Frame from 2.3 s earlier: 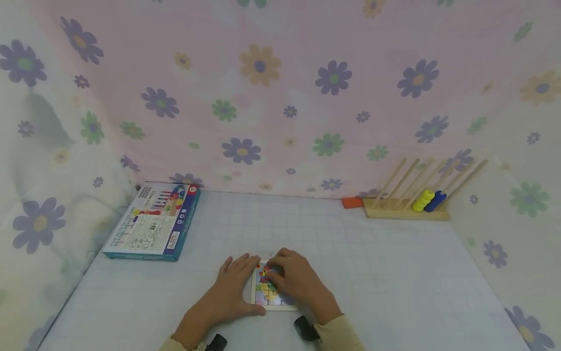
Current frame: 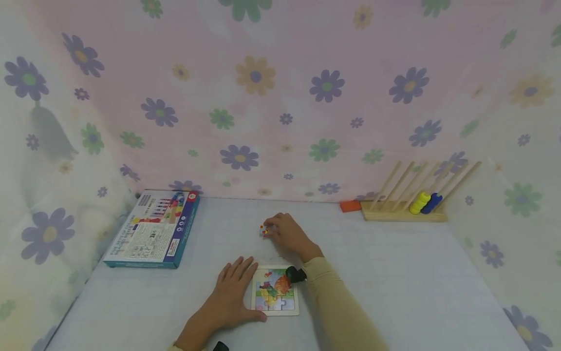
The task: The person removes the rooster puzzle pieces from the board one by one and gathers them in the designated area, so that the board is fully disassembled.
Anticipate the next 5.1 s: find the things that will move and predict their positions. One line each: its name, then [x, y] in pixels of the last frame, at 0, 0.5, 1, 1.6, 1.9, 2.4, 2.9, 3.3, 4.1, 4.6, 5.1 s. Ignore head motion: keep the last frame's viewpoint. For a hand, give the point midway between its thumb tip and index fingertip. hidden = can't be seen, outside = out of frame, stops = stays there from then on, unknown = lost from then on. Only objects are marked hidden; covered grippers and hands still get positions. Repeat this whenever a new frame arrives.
light blue puzzle piece: [274, 274] [274, 274] [274, 274] [274, 274] [274, 274] [274, 274] [275, 275] [275, 275] [275, 275] [279, 263] [281, 239]
right hand: [270, 229] [268, 224] [268, 223] [279, 233] [282, 258] [281, 279] [281, 280] [279, 279] [279, 277] [284, 264] [288, 241]

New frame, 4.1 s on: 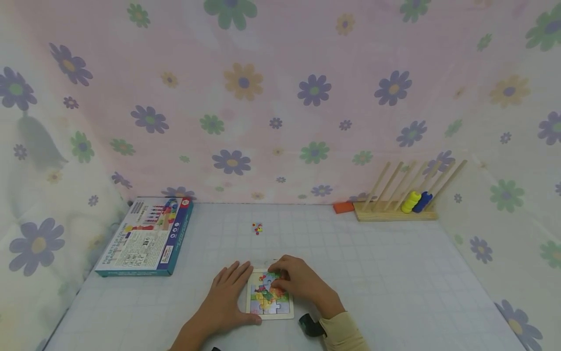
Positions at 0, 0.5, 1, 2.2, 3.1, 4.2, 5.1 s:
light blue puzzle piece: [270, 278] [273, 266] [275, 242] [271, 227] stops
right hand: [274, 280] [278, 267] [282, 243] [278, 227] [284, 245] [286, 283] [286, 282]

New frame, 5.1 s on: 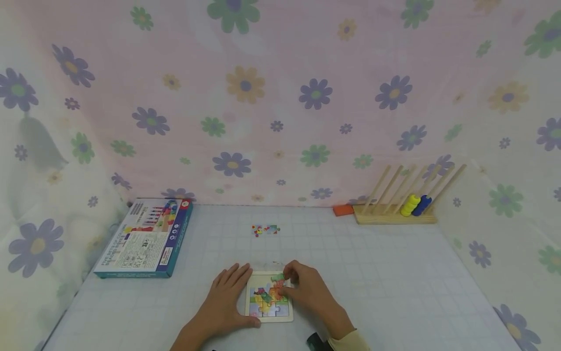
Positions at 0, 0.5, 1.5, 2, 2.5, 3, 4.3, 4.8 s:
green and orange puzzle piece: [279, 280] [278, 281] [282, 278] [287, 265] [288, 235] [287, 229] stops
right hand: [285, 285] [282, 284] [288, 280] [294, 265] [295, 236] [294, 230] [297, 232] [295, 255]

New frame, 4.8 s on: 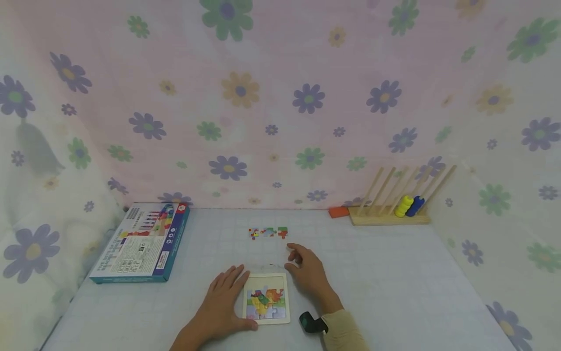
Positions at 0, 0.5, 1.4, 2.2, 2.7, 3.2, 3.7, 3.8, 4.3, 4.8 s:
rooster chest puzzle piece: [254, 297] [254, 297] [255, 298] [255, 298] [253, 299] [251, 300] [255, 297] [255, 294] [263, 266] [258, 248]
right hand: [292, 257] [284, 274] [259, 303] [259, 300] [257, 301] [256, 303] [259, 295] [260, 293] [268, 267] [263, 250]

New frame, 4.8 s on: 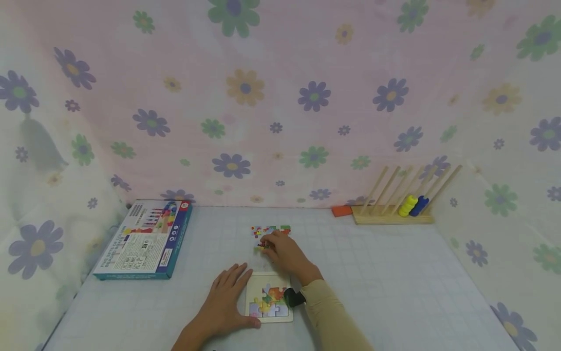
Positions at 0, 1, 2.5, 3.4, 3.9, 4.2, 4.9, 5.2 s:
right hand: [266, 248] [263, 247] [263, 245] [272, 255] [272, 292] stops

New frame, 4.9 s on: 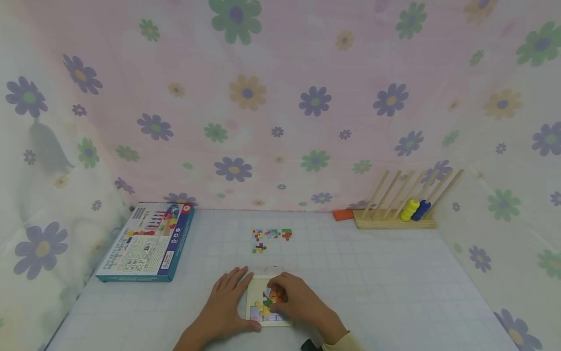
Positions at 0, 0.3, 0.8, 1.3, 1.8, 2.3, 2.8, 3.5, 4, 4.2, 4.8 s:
rooster wing puzzle piece: [268, 298] [268, 299] [269, 296] [271, 290] [275, 277] [274, 253] [274, 248] stops
right hand: [272, 300] [272, 299] [273, 296] [276, 287] [281, 272] [280, 251] stops

